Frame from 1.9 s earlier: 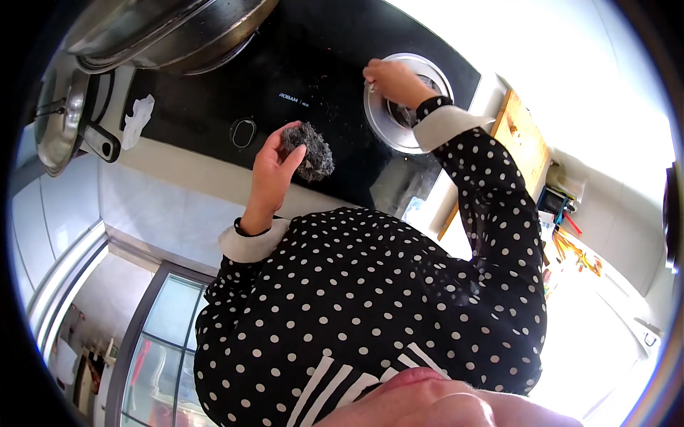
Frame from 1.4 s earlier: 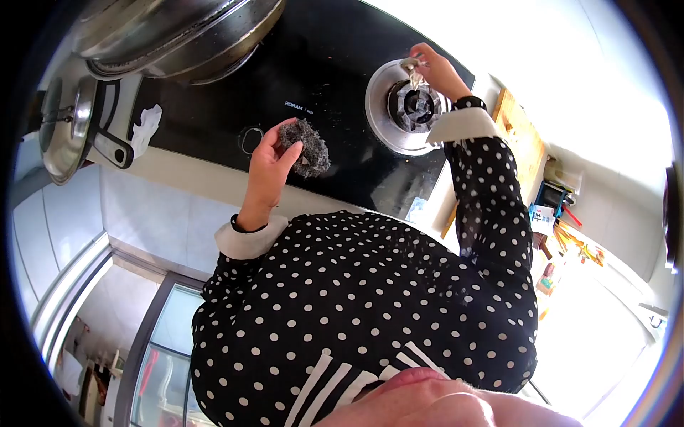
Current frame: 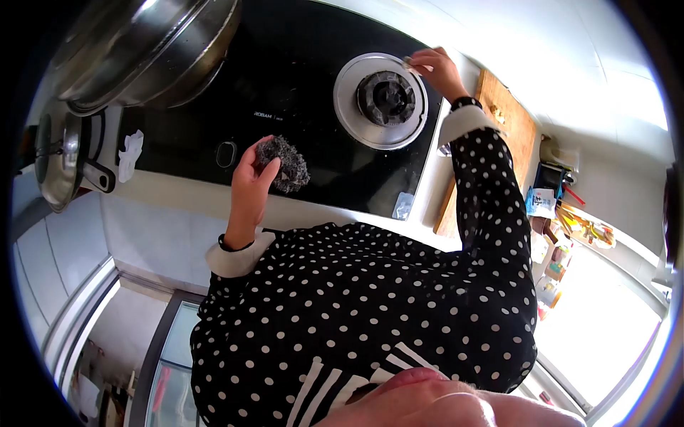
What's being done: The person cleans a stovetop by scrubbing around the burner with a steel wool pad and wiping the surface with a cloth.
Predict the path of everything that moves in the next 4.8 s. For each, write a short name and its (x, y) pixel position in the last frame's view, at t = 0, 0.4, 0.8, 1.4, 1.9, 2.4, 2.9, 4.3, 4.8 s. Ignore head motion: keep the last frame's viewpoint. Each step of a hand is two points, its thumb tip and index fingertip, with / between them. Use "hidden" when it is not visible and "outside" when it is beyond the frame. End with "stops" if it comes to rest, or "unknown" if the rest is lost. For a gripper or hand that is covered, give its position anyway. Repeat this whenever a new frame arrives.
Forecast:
steel wool pad: (283, 163) (306, 168) (304, 168) (309, 171) (322, 172) (343, 168) (337, 184) (252, 216) (276, 196)
small soiled wiping cloth: (410, 65) (417, 89) (360, 130) (362, 132) (439, 83) (422, 147) (438, 72) (420, 128) (402, 138)
left hand: (277, 159)/(271, 137) (301, 164)/(297, 142) (300, 162)/(299, 139) (307, 165)/(307, 142) (320, 167)/(316, 144) (339, 164)/(334, 140) (334, 182)/(327, 159) (244, 214)/(241, 188) (271, 190)/(272, 163)
right hand: (416, 65)/(411, 61) (419, 92)/(421, 89) (364, 142)/(365, 134) (366, 139)/(364, 132) (447, 85)/(439, 77) (435, 147)/(424, 141) (446, 73)/(437, 69) (428, 133)/(422, 126) (410, 145)/(404, 137)

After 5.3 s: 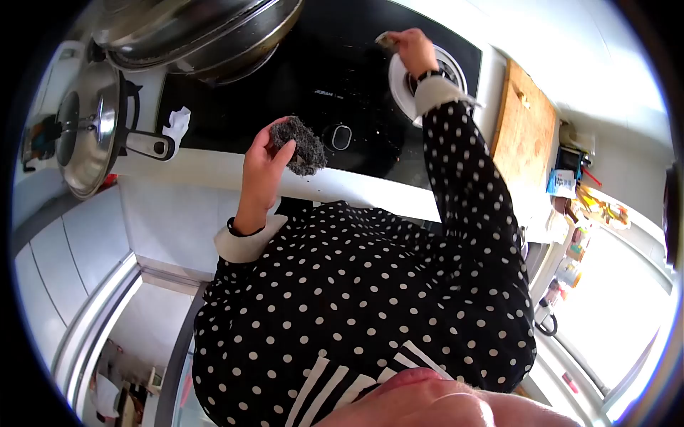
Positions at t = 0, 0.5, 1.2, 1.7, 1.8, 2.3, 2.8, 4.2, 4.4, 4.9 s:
steel wool pad: (299, 145) (289, 140) (297, 135) (287, 141) (289, 141) (285, 132) (300, 126) (323, 130) (322, 128) (305, 130)
small soiled wiping cloth: (385, 42) (370, 116) (377, 54) (443, 41) (402, 31) (417, 35) (407, 32) (413, 36) (431, 41) (456, 44)
left hand: (292, 141)/(288, 119) (282, 136)/(280, 114) (288, 133)/(284, 113) (279, 140)/(274, 121) (280, 139)/(275, 120) (278, 131)/(273, 111) (292, 123)/(288, 104) (317, 126)/(314, 105) (314, 124)/(310, 103) (298, 129)/(292, 108)
right hand: (398, 40)/(387, 33) (381, 116)/(374, 113) (386, 63)/(382, 62) (440, 38)/(448, 44) (408, 34)/(408, 33) (423, 38)/(416, 34) (413, 40)/(414, 40) (420, 36)/(423, 37) (430, 41)/(434, 44) (453, 37)/(455, 41)

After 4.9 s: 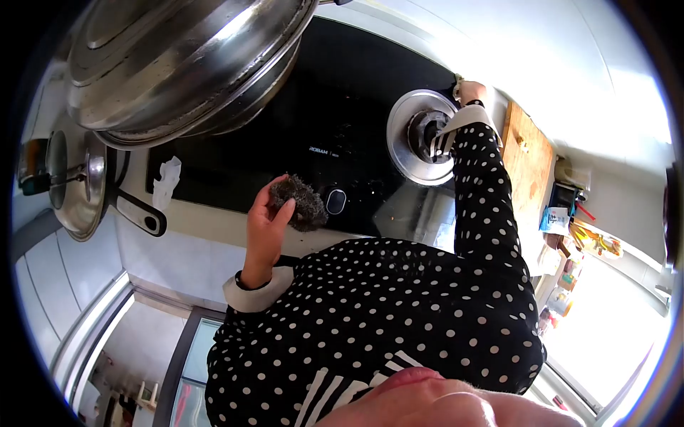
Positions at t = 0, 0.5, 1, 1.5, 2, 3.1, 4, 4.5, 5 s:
steel wool pad: (299, 203) (304, 200) (304, 194) (306, 193) (308, 192) (357, 195) (352, 178) (351, 167) (358, 173)
small soiled wiping cloth: (457, 86) (396, 69) (413, 73) (440, 78) (449, 75) (467, 100) (460, 89) (459, 87) (464, 84)
right hand: (455, 79)/(457, 82) (400, 67)/(396, 63) (417, 84)/(412, 72) (441, 77)/(443, 78) (450, 76)/(449, 81) (469, 108)/(463, 96) (463, 91)/(460, 88) (463, 87)/(459, 84) (467, 85)/(464, 84)

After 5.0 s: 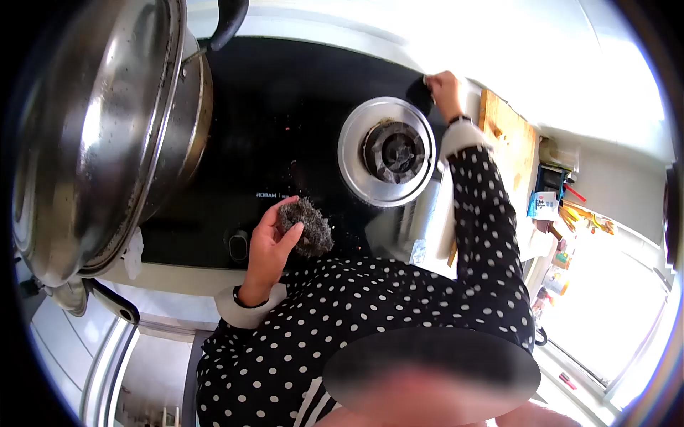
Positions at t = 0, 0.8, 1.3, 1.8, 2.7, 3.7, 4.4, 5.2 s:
steel wool pad: (306, 226) (304, 231) (299, 229) (306, 230) (300, 229) (293, 236) (294, 237) (278, 234)
small soiled wiping cloth: (427, 81) (417, 88) (417, 80) (405, 87) (394, 68) (369, 75) (348, 62) (327, 48)
left hand: (300, 224)/(296, 197) (299, 232)/(295, 205) (294, 229)/(291, 203) (300, 229)/(298, 201) (295, 230)/(293, 201) (289, 234)/(289, 203) (288, 235)/(286, 205) (274, 235)/(273, 206)
right hand: (431, 82)/(427, 81) (419, 83)/(415, 83) (418, 76)/(414, 76) (411, 85)/(407, 84) (399, 66)/(394, 65) (376, 65)/(374, 67) (357, 61)/(354, 61) (336, 45)/(335, 46)

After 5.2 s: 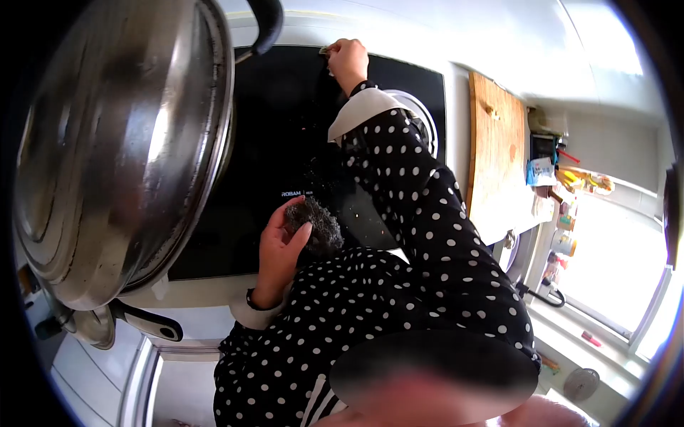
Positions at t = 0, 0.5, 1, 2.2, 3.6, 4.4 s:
steel wool pad: (314, 226) (320, 231) (309, 231) (287, 236) (275, 238) (270, 239)
small soiled wiping cloth: (325, 51) (326, 50) (310, 51) (303, 55) hidden (290, 55)
left hand: (311, 228)/(305, 201) (314, 230)/(308, 204) (304, 231)/(296, 206) (282, 237)/(272, 210) (270, 241)/(260, 214) (263, 240)/(253, 215)
right hand: (333, 48)/(332, 48) (332, 48)/(336, 51) (317, 51)/(319, 54) (311, 54)/(309, 55) (256, 79)/(254, 77) (291, 51)/(288, 50)

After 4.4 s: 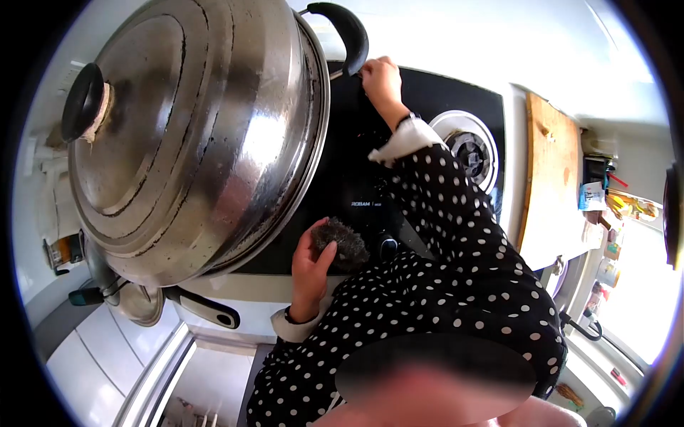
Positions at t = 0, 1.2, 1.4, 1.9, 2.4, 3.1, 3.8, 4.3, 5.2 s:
steel wool pad: (340, 243) (339, 255) (335, 260) (332, 270) (334, 264) (336, 252) (326, 256) (323, 271) (320, 294)
small soiled wiping cloth: (361, 72) (325, 144) (347, 135) (369, 97) (350, 173) (442, 89) (370, 178) (348, 190) (351, 231)
left hand: (333, 244)/(325, 220) (332, 256)/(323, 232) (329, 261)/(318, 236) (325, 273)/(314, 249) (327, 264)/(318, 240) (329, 251)/(320, 227) (318, 256)/(309, 232) unknown
right hand: (362, 68)/(359, 66) (333, 141)/(324, 140) (359, 126)/(349, 127) (372, 98)/(366, 99) (357, 170)/(351, 170) (437, 98)/(440, 95) (381, 174)/(372, 177) (354, 185)/(347, 185) (349, 227)/(347, 225)

